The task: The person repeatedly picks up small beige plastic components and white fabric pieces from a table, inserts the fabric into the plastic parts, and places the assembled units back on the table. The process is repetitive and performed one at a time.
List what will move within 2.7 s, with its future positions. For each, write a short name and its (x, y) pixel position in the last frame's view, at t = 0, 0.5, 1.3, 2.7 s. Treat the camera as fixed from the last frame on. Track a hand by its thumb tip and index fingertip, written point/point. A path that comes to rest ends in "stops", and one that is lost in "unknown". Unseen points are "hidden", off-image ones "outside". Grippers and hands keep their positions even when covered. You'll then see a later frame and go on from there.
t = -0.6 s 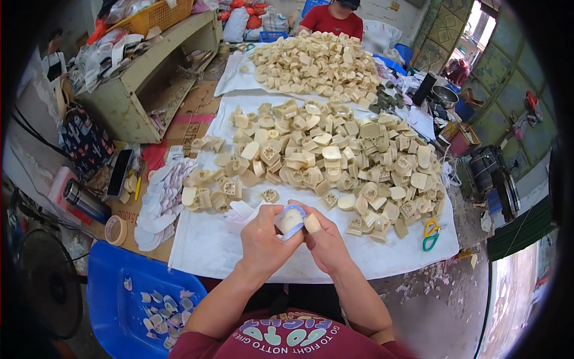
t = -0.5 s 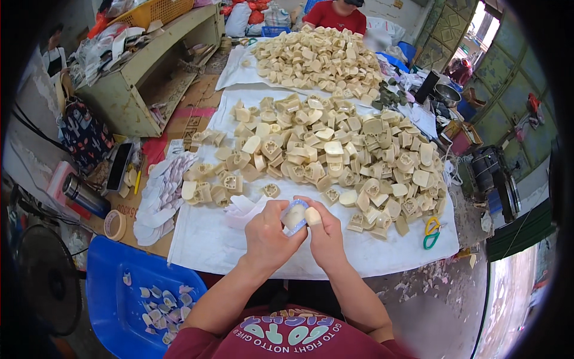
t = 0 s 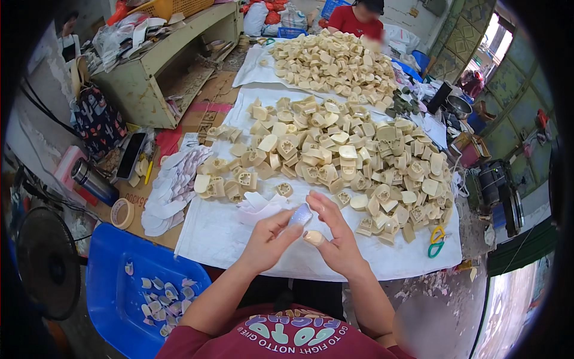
beige plastic part wrapped in fabric: (300, 216) (239, 251) hidden hidden
white fabric piece: (263, 207) (263, 207) (267, 209) (291, 202)
left hand: (302, 227)/(305, 212) (219, 238)/(228, 253) (263, 231)/(255, 201) (275, 196)/(288, 192)
right hand: (307, 231)/(311, 200) (265, 261)/(266, 236) (289, 218)/(286, 210) (351, 219)/(358, 201)

